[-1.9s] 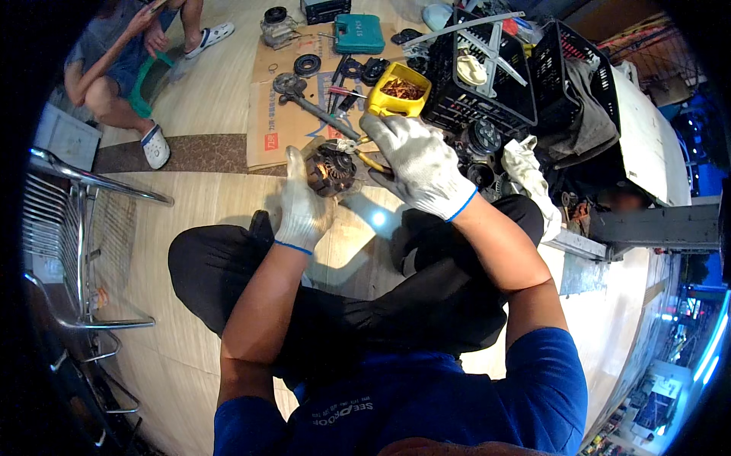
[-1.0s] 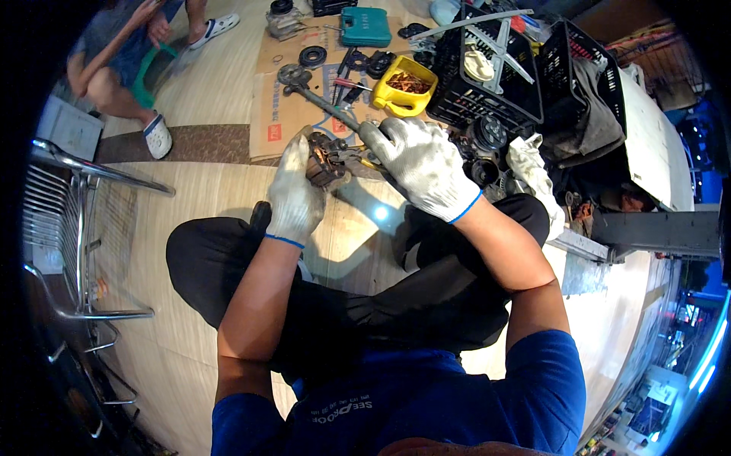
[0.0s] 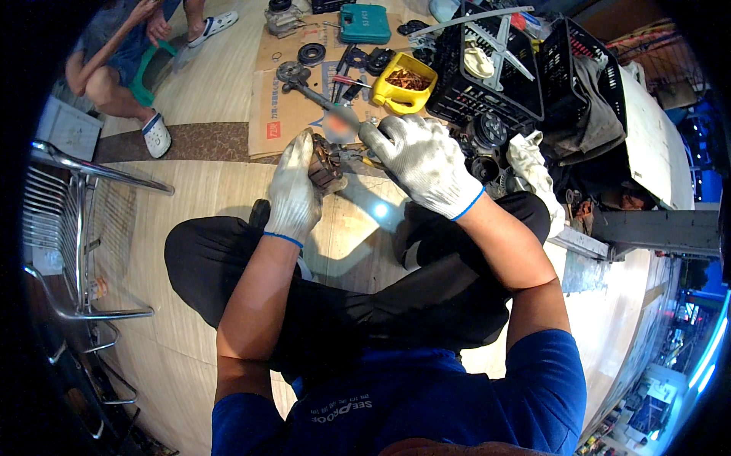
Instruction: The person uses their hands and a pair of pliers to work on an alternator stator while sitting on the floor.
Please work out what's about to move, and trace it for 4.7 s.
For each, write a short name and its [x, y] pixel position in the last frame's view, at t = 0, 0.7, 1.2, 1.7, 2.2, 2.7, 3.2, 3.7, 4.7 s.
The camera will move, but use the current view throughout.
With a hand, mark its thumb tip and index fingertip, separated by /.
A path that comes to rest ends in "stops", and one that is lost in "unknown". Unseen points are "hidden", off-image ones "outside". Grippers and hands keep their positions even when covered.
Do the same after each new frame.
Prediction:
copper-wound motor armature (stator): [323, 163] [323, 177] [323, 177] [321, 175] [322, 165] [316, 157] [315, 155] [289, 146] [284, 144]
yellow-handled pliers: [363, 156] [359, 167] [359, 166] [361, 165] [360, 155] [362, 169] [362, 166] [347, 182] hidden
left hand: [300, 136]/[315, 132] [311, 140]/[317, 145] [308, 138]/[320, 142] [307, 140]/[322, 149] [296, 136]/[316, 146] [299, 137]/[298, 125] [293, 132]/[300, 123] [250, 136]/[286, 127] [257, 135]/[293, 129]
right hand: [387, 152]/[372, 127] [385, 159]/[374, 139] [386, 158]/[376, 140] [383, 157]/[380, 145] [380, 155]/[376, 138] [375, 187]/[375, 156] [374, 180]/[379, 156] [370, 177]/[370, 163] [406, 150]/[411, 137]

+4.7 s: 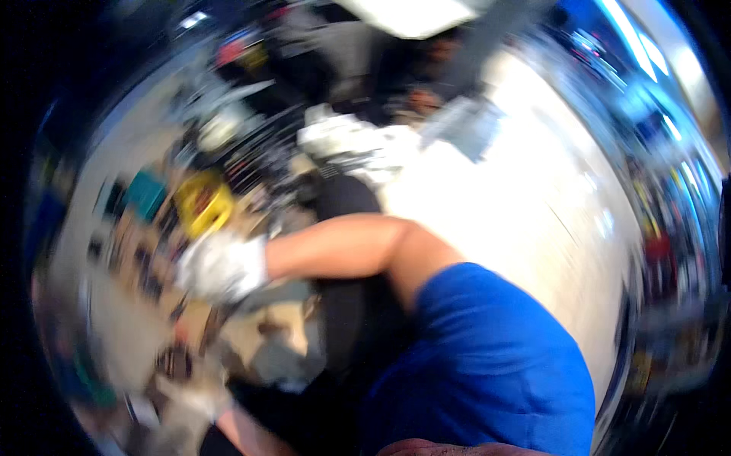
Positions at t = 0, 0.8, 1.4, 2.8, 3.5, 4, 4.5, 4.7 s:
copper-wound motor armature (stator): [175, 363] [180, 343] [190, 350] [195, 341] [192, 333] [188, 339] [168, 368] [166, 370]
yellow-handled pliers: hidden [178, 273] [225, 235] hidden hidden hidden hidden hidden
left hand: [158, 379]/[168, 346] [156, 348]/[167, 329] [164, 361]/[175, 338] [169, 356]/[181, 333] [179, 332]/[168, 323] [165, 345]/[165, 339] [150, 387]/[149, 362] [147, 386]/[147, 361]
right hand: [208, 294]/[199, 286] [201, 271]/[198, 259] [240, 237]/[243, 230] [135, 203]/[134, 184] [220, 306]/[209, 301] [234, 329]/[227, 321] [236, 334]/[227, 325] [229, 314]/[216, 312]

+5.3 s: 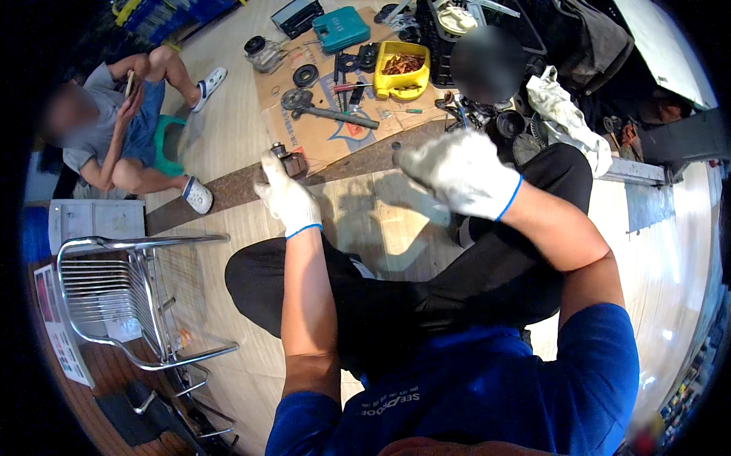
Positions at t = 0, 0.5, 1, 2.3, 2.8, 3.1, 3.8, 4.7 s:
copper-wound motor armature (stator): [290, 163] [260, 171] [275, 171] [287, 166] [271, 172] [258, 173] [266, 173] [292, 168]
left hand: [261, 158]/[266, 159] [227, 180]/[248, 159] [236, 180]/[263, 150] [258, 165]/[272, 153] [235, 181]/[254, 158] [221, 185]/[239, 158] [222, 183]/[249, 149] [263, 163]/[268, 147]
right hand: [423, 173]/[422, 164] [432, 160]/[421, 154] [436, 186]/[408, 157] [405, 221]/[394, 214] [393, 208]/[396, 190] [412, 191]/[411, 186] [400, 209]/[381, 168] [372, 206]/[367, 204]

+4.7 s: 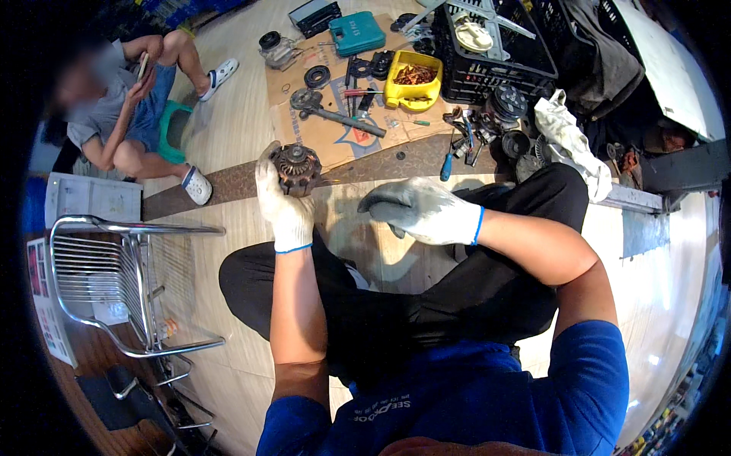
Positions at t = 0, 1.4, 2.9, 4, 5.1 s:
copper-wound motor armature (stator): [296, 170] [282, 166] [252, 175] [302, 171] [317, 169]
left hand: [268, 162]/[274, 146] [253, 160]/[258, 152] [221, 187]/[240, 169] [262, 176]/[288, 154] [277, 166]/[309, 146]
right hand: [376, 216]/[369, 213] [449, 152]/[438, 130] [544, 159]/[553, 164] [339, 198]/[337, 188] [375, 170]/[379, 163]

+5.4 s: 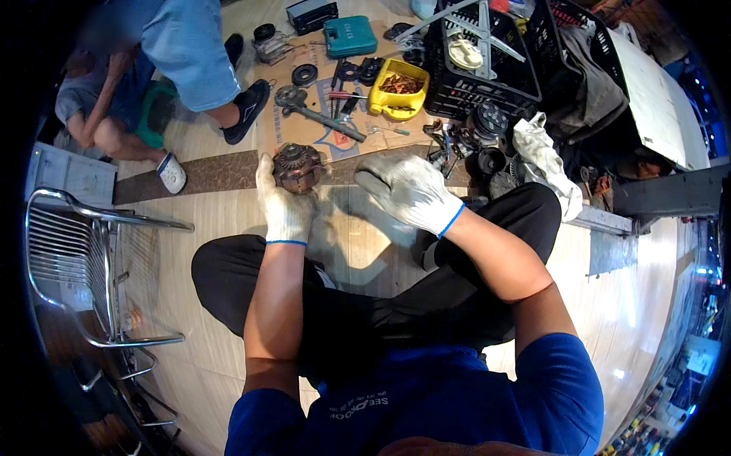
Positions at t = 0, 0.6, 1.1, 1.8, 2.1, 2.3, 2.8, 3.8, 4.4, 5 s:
copper-wound motor armature (stator): [297, 169] [257, 169] [217, 176] [228, 166] [253, 160] [263, 160] [296, 175] [313, 169] [284, 165] [258, 168]
left hand: [261, 159]/[288, 145] [225, 171]/[244, 156] [187, 187]/[198, 164] [198, 173]/[217, 151] [220, 168]/[243, 143] [228, 164]/[254, 144] [254, 168]/[286, 151] [294, 146]/[294, 143] [250, 158]/[265, 152] [228, 159]/[243, 153]
right hand: [365, 183]/[369, 176] [359, 231]/[360, 224] [361, 210]/[368, 204] [584, 179]/[590, 177] [567, 188]/[574, 165] [552, 136]/[558, 115] [327, 200]/[332, 191] [383, 166]/[384, 158] [358, 209]/[364, 198] [371, 202]/[366, 193]

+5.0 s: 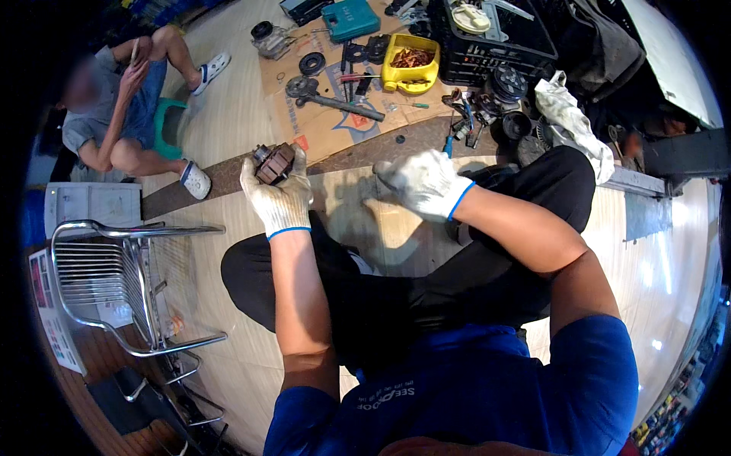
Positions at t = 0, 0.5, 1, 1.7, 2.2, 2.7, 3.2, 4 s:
copper-wound motor armature (stator): [274, 163] [244, 173] [269, 157] [302, 160] [308, 166] [294, 163] [273, 164] [342, 145]
left hand: [242, 160]/[257, 151] [221, 174]/[230, 161] [243, 156]/[255, 142] [264, 156]/[284, 138] [277, 157]/[289, 140] [263, 158]/[273, 149] [240, 168]/[258, 149] [305, 147]/[313, 122]
right hand: [394, 182]/[388, 173] [483, 111]/[497, 101] [581, 131]/[586, 127] [361, 186]/[356, 149] [368, 164]/[376, 157] [378, 208]/[370, 194] [373, 205]/[368, 196] [360, 175]/[369, 141]

